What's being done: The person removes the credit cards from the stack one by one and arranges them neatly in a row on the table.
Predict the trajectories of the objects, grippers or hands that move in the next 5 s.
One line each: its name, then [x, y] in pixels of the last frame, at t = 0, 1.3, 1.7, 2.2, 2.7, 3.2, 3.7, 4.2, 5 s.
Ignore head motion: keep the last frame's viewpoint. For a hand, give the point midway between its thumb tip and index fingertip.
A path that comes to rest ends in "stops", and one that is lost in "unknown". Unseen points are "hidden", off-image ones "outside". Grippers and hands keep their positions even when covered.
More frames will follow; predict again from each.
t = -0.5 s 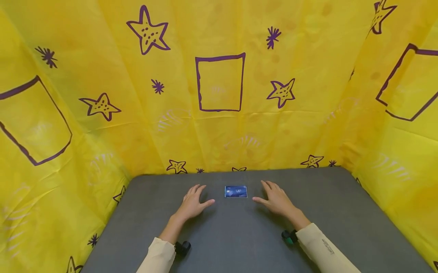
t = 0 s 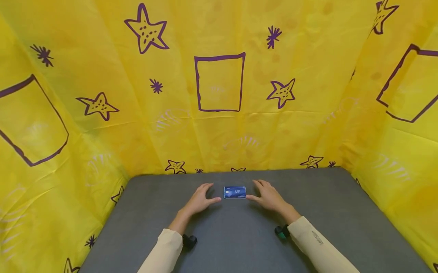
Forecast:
dark blue VIP card: [235, 192] [234, 191] [234, 191] [235, 191] [235, 191] [233, 191] [229, 196] [220, 202] [200, 215]
left hand: [214, 193] [229, 192] [228, 193] [229, 194] [229, 194] [227, 193] [221, 198] [212, 206] [192, 218]
right hand: [248, 190] [237, 193] [237, 194] [238, 195] [238, 195] [237, 194] [231, 198] [224, 206] [203, 219]

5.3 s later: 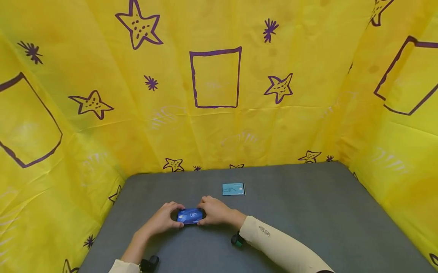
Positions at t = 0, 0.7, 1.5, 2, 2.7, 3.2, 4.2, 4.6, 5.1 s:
dark blue VIP card: [190, 216] [174, 221] [171, 223] [171, 224] [171, 225] [173, 225] [168, 225] stops
left hand: [181, 220] [166, 226] [162, 229] [161, 230] [161, 230] [162, 229] [182, 202] [194, 197] [205, 192]
right hand: [193, 220] [178, 226] [174, 229] [173, 229] [174, 230] [176, 230] [197, 206] [211, 195] [224, 186]

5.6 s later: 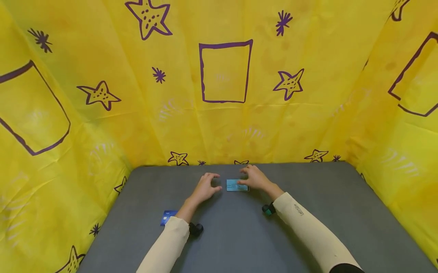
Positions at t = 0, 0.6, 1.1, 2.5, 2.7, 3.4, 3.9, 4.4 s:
left hand: [218, 184] [228, 185] [229, 187] [230, 186] [230, 186] [228, 184] [225, 185] [222, 185]
right hand: [236, 179] [240, 184] [240, 187] [239, 187] [239, 187] [238, 184] [236, 185] [234, 186]

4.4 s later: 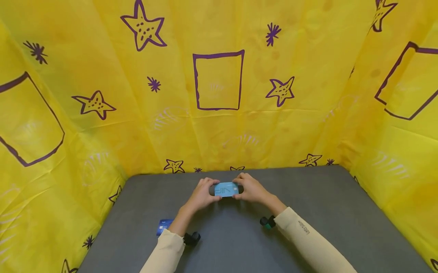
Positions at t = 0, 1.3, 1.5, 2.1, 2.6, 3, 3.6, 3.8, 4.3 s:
light blue VIP card: [227, 190] [210, 205] [207, 207] [201, 211] [198, 213] [197, 214] [196, 217] [196, 219] [196, 222]
left hand: [218, 191] [201, 207] [198, 209] [192, 214] [190, 217] [188, 217] [186, 222] [185, 224] [186, 228]
right hand: [230, 191] [214, 207] [211, 209] [205, 213] [202, 215] [201, 216] [200, 220] [199, 222] [199, 226]

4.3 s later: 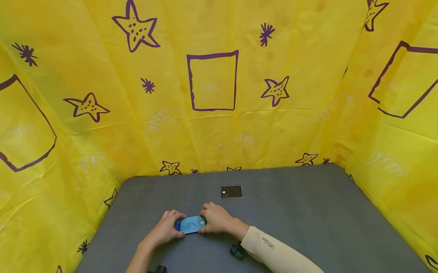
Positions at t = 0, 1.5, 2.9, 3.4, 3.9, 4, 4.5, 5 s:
left hand: [182, 230] [181, 231] [196, 206] [211, 200] [217, 195] [219, 194] [224, 193] [224, 194]
right hand: [196, 227] [195, 231] [219, 203] [230, 197] [233, 194] stops

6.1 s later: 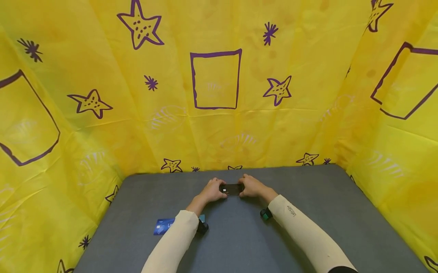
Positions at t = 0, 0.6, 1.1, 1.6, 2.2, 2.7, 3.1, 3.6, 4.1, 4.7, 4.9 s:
black card: [232, 190] [232, 188] [232, 186] [231, 185] [229, 186] [228, 188] [225, 191] [223, 195] [221, 200] [219, 208] [218, 211]
left hand: [225, 191] [224, 190] [224, 188] [222, 188] [220, 188] [219, 191] [216, 194] [214, 199] [212, 203] [209, 212] [208, 216]
right hand: [236, 192] [235, 190] [235, 188] [233, 188] [232, 188] [231, 190] [229, 193] [226, 197] [225, 202] [222, 212] [221, 215]

